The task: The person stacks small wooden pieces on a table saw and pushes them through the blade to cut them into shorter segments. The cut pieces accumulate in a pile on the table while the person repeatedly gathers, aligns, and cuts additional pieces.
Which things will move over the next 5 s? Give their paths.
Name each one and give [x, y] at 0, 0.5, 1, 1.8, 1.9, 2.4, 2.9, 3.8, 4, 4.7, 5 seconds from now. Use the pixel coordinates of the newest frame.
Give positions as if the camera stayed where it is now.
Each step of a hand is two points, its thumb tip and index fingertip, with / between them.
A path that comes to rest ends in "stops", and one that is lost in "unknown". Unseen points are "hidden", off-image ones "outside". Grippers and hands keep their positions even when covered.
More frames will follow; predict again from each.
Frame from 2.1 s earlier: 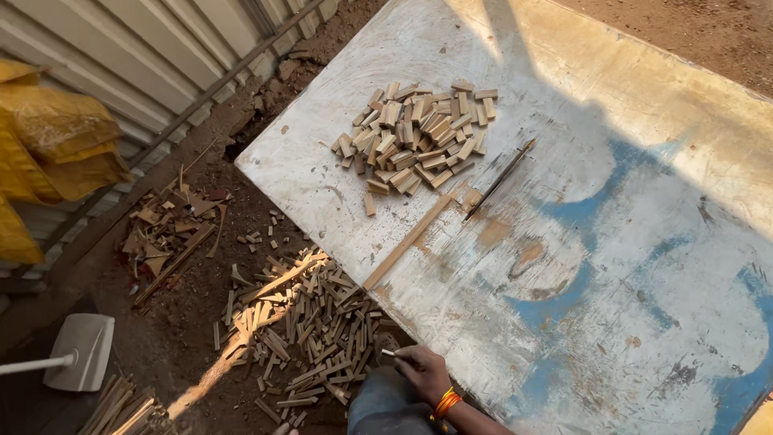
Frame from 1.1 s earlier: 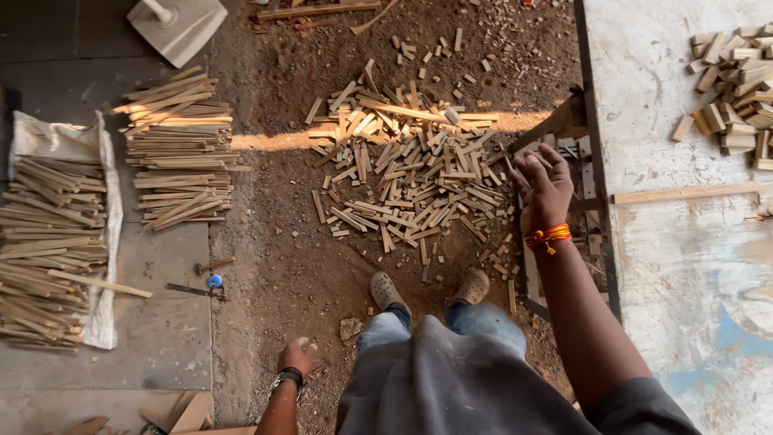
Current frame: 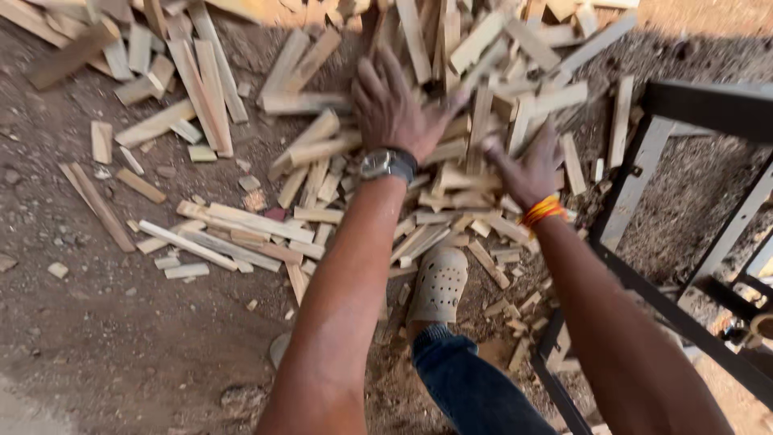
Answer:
loose bundle of wooden strips: [465, 130] [446, 96] [408, 213] outside outside outside outside stops
left hand: [493, 68]/outside [469, 105]/[401, 72] [441, 365]/[363, 238] unknown
right hand: [469, 128]/[562, 87] [486, 88]/[448, 88] [451, 305]/[385, 275] unknown

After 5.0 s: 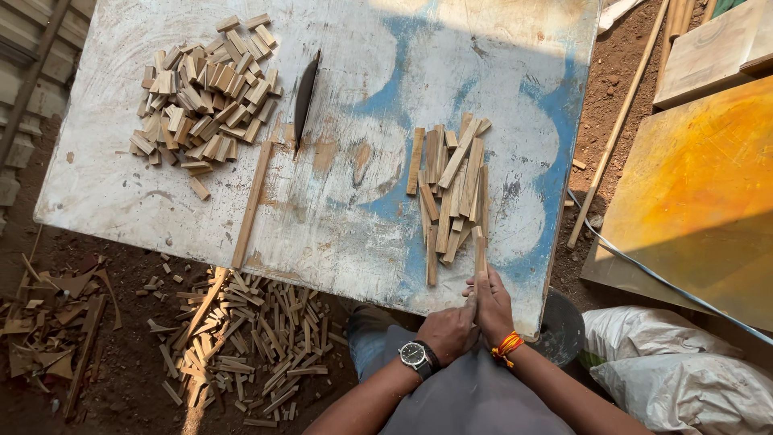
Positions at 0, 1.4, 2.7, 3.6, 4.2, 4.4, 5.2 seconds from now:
wooden strip: hidden hidden hidden hidden [444, 226] [424, 239] hidden
left hand: [479, 325]/[473, 298] [433, 302]/[439, 295] [440, 262]/[430, 249] [416, 284]/[420, 275] [435, 247]/[430, 244] [401, 262]/[408, 259] [434, 258]/[429, 260]
right hand: [479, 266]/[476, 251] [455, 313]/[446, 284] [479, 300]/[466, 282] [478, 310]/[462, 289] [475, 303]/[464, 283] stops

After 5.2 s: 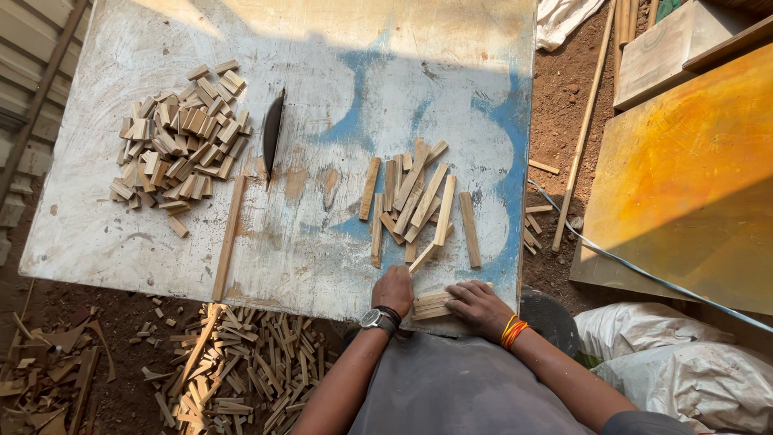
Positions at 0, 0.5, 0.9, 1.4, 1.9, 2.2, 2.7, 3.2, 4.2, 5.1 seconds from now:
aligned stack of wooden strips: [438, 304] [438, 303] [439, 306] [440, 305] [462, 307] [439, 303] stops
wooden strip: [426, 254] [399, 275] [416, 266] hidden hidden hidden hidden hidden hidden hidden
left hand: [411, 273]/[406, 275] [405, 278]/[401, 268] [401, 267]/[390, 249] [418, 301]/[433, 287] [471, 255]/[463, 247] [424, 292]/[430, 285] [425, 246]/[421, 245] [413, 281]/[422, 273] [395, 268]/[389, 253] [412, 284]/[423, 274]

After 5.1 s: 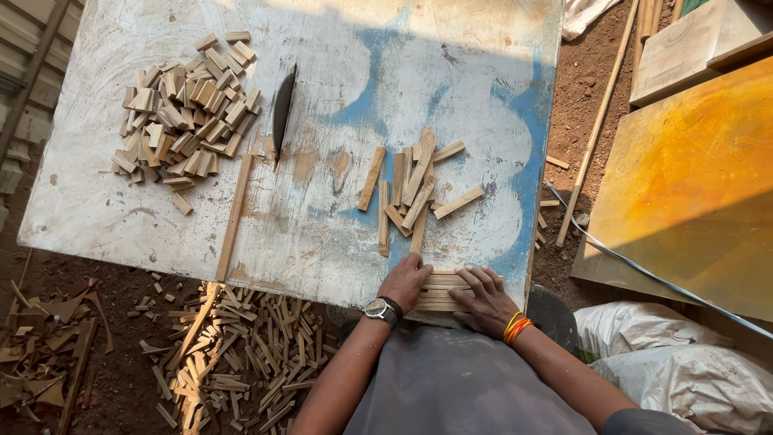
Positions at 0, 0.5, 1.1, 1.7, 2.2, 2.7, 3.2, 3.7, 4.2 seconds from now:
aligned stack of wooden strips: [444, 291] [449, 286] [288, 238] [240, 229] [252, 232] stops
left hand: [418, 276]/[429, 267] [449, 297]/[423, 252] [233, 286]/[220, 273] [237, 259]/[227, 205] [235, 258]/[243, 211] stops
right hand: [447, 314]/[444, 285] [453, 303]/[442, 265] [288, 260]/[282, 217] [228, 250]/[232, 204] [246, 252]/[270, 211] [258, 243]/[291, 204] [261, 253]/[272, 214] [257, 257]/[266, 233] [251, 253]/[261, 237]

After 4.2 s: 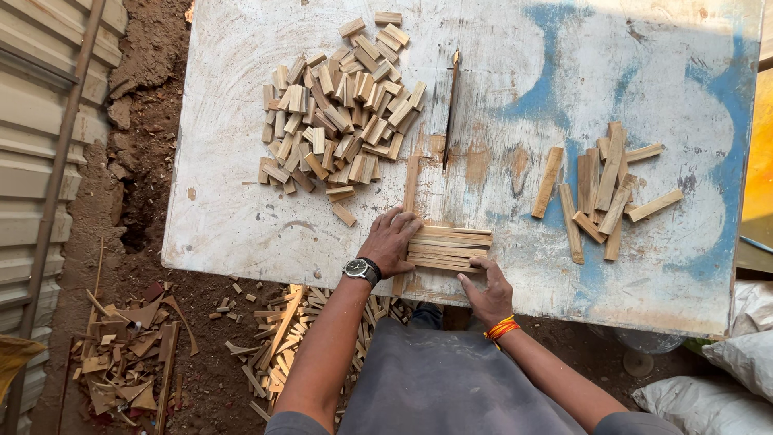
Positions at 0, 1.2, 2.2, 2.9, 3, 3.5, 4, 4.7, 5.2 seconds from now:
aligned stack of wooden strips: [447, 249] [446, 217] [457, 162] [460, 145] [460, 144] [462, 136] [465, 127] [457, 230] [451, 239]
left hand: [410, 270]/[421, 220] [416, 240]/[419, 191] [426, 186]/[430, 139] [430, 170]/[435, 122] [429, 168]/[435, 121] [432, 158]/[436, 113] [437, 145]/[435, 91] [402, 195]/[386, 181] [435, 257]/[432, 248]
right hand: [459, 270]/[472, 253] [467, 240]/[477, 193] [479, 182]/[485, 137] [482, 171]/[485, 123] [482, 169]/[485, 122] [484, 162]/[487, 118] [481, 152]/[488, 109] [465, 255]/[471, 220] [459, 264]/[465, 231]

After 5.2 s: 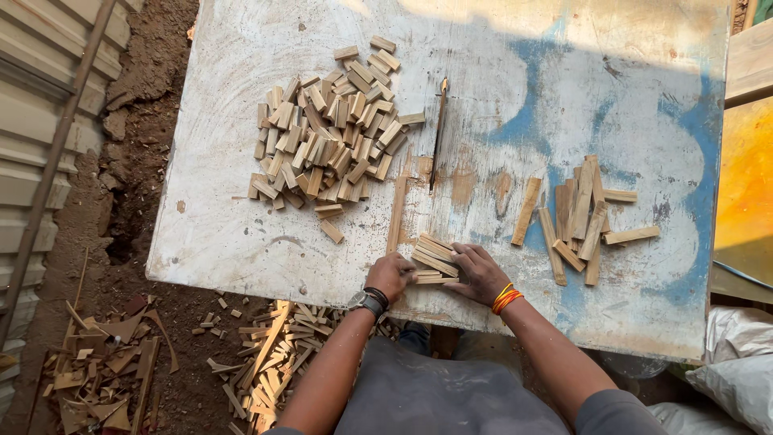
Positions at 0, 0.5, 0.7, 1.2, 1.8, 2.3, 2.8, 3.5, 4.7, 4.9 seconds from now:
aligned stack of wooden strips: [434, 260] [421, 260] [418, 260] [413, 260] [413, 259] [411, 260] [412, 260] [418, 260] [429, 191] [430, 185]
left hand: [418, 277]/[415, 267] [401, 284]/[392, 252] [402, 283]/[394, 246] [398, 281]/[388, 254] [395, 282]/[399, 234] [396, 283]/[403, 236] [397, 285]/[401, 237] [396, 282]/[401, 235] [411, 214]/[414, 167] [411, 210]/[413, 163]
right hand: [441, 285]/[447, 251] [431, 283]/[429, 232] [425, 284]/[421, 234] [403, 286]/[412, 233] [403, 282]/[427, 224] [398, 278]/[425, 225] [404, 278]/[403, 240] [429, 281]/[419, 263] [444, 210]/[445, 172] [446, 206]/[446, 169]

